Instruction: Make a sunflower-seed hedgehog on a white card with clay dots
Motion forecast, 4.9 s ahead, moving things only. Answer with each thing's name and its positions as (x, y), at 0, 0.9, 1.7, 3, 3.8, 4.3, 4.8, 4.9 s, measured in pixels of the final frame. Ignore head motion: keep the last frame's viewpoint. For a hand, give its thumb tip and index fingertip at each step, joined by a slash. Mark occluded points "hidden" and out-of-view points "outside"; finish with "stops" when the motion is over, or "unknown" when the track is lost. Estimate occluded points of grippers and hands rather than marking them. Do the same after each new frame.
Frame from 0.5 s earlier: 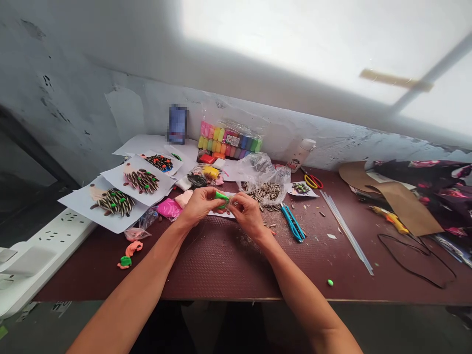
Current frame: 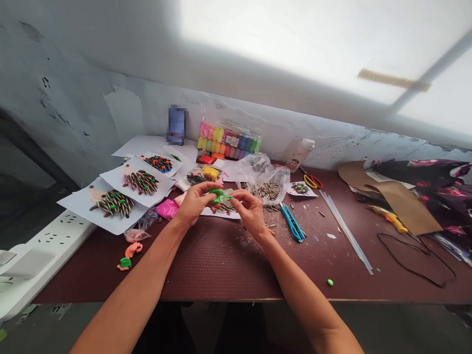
green clay in clear plastic wrapper: (219, 196) (209, 216) (202, 205) (210, 218) (210, 221) (203, 209) stops
left hand: (220, 196)/(222, 188) (231, 199)/(230, 198) (219, 184)/(215, 188) (234, 198)/(227, 210) (232, 200)/(227, 207) (223, 191)/(222, 190) (222, 187)/(215, 191) (223, 187)/(214, 192)

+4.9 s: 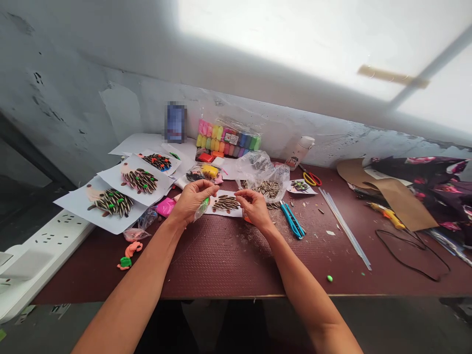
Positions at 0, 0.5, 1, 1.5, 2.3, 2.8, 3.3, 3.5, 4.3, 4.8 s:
green clay in clear plastic wrapper: (202, 206) (205, 205) (204, 208) (204, 208) (204, 207) (204, 208) (212, 210) (210, 197) (212, 198) (216, 197)
left hand: (223, 186)/(215, 191) (223, 182)/(216, 194) (226, 186)/(217, 193) (226, 186)/(217, 194) (224, 186)/(217, 193) (223, 182)/(218, 197) (227, 190)/(224, 200) (215, 189)/(218, 184) (214, 192)/(216, 187) (218, 202)/(222, 191)
right hand: (235, 196)/(234, 196) (235, 191)/(235, 191) (231, 194)/(230, 193) (231, 195)/(230, 196) (228, 197)/(224, 196) (225, 192)/(225, 195) (222, 194)/(222, 197) (223, 194)/(223, 197) (225, 197)/(221, 197) (224, 198)/(221, 197)

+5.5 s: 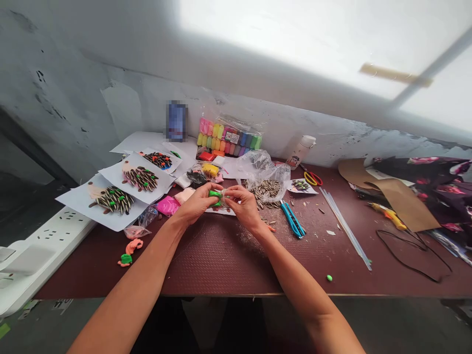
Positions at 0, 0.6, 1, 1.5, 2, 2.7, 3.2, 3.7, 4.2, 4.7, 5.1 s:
green clay in clear plastic wrapper: (216, 196) (217, 197) (213, 200) (205, 207) (203, 206) (206, 209) (201, 204) stops
left hand: (221, 201)/(223, 190) (229, 200)/(227, 195) (221, 191)/(218, 190) (222, 183)/(219, 196) (226, 188)/(225, 194) (229, 190)/(220, 203) (222, 184)/(221, 191) (220, 181)/(217, 189) stops
right hand: (222, 199)/(219, 196) (226, 199)/(222, 201) (236, 188)/(232, 184) (227, 190)/(224, 192) (223, 192)/(215, 189) (225, 193)/(227, 199) (231, 190)/(228, 191) (231, 191)/(230, 196) (229, 196)/(226, 195) (230, 198)/(226, 197) (226, 200)/(223, 201)

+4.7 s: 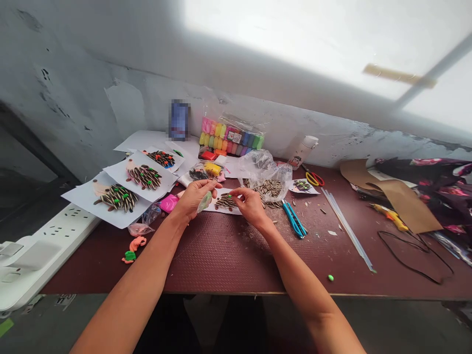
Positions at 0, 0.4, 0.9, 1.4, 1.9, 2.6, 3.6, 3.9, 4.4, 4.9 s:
green clay in clear plastic wrapper: (204, 201) (204, 201) (205, 201) (205, 201) (214, 197) (220, 189) (219, 190) stops
left hand: (224, 181)/(221, 188) (224, 181)/(220, 188) (223, 181)/(221, 187) (223, 180)/(220, 187) (224, 182)/(222, 187) (224, 191)/(220, 182) (226, 195)/(221, 189) stops
right hand: (232, 197)/(228, 197) (228, 199)/(225, 200) (227, 199)/(224, 199) (229, 198)/(225, 200) (220, 200)/(221, 208) (233, 190)/(231, 195) (226, 196)/(224, 197) (224, 197)/(226, 199) stops

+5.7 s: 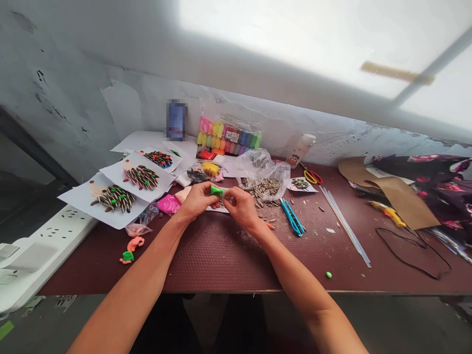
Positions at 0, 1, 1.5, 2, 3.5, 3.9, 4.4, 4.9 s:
green clay in clear plastic wrapper: (218, 193) (216, 192) (208, 187) (201, 195) (205, 205) (205, 204) (203, 202) (209, 207)
left hand: (223, 199)/(221, 193) (221, 198)/(219, 191) (208, 189)/(208, 182) (215, 179)/(211, 189) (225, 188)/(219, 193) (224, 183)/(213, 196) (221, 181)/(218, 191) (230, 190)/(223, 201)
right hand: (224, 199)/(222, 201) (225, 198)/(223, 200) (230, 187)/(229, 189) (229, 188)/(230, 190) (222, 193)/(224, 197) (230, 185)/(234, 200) (216, 204)/(221, 211) (220, 194)/(225, 197)

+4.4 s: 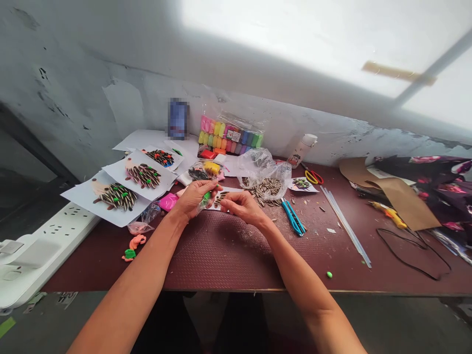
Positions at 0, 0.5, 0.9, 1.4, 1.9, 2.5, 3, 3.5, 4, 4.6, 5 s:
green clay in clear plastic wrapper: (204, 201) (210, 206) (210, 207) (203, 200) (204, 199) (218, 189) stops
left hand: (223, 180)/(220, 190) (232, 189)/(224, 200) (230, 188)/(223, 199) (220, 175)/(219, 185) (219, 176)/(219, 185) (222, 189)/(220, 182) (225, 195)/(223, 186) (223, 194)/(223, 186) (224, 200)/(224, 187) (226, 199)/(220, 189) (230, 197)/(220, 191)
right hand: (218, 203)/(223, 210) (222, 193)/(226, 196) (228, 192)/(230, 195) (239, 195)/(236, 198) (241, 196)/(238, 197) (227, 195)/(228, 201) (235, 188)/(236, 195) (232, 191)/(230, 192) (225, 196)/(223, 197) (223, 199)/(225, 200) (222, 198)/(226, 200)

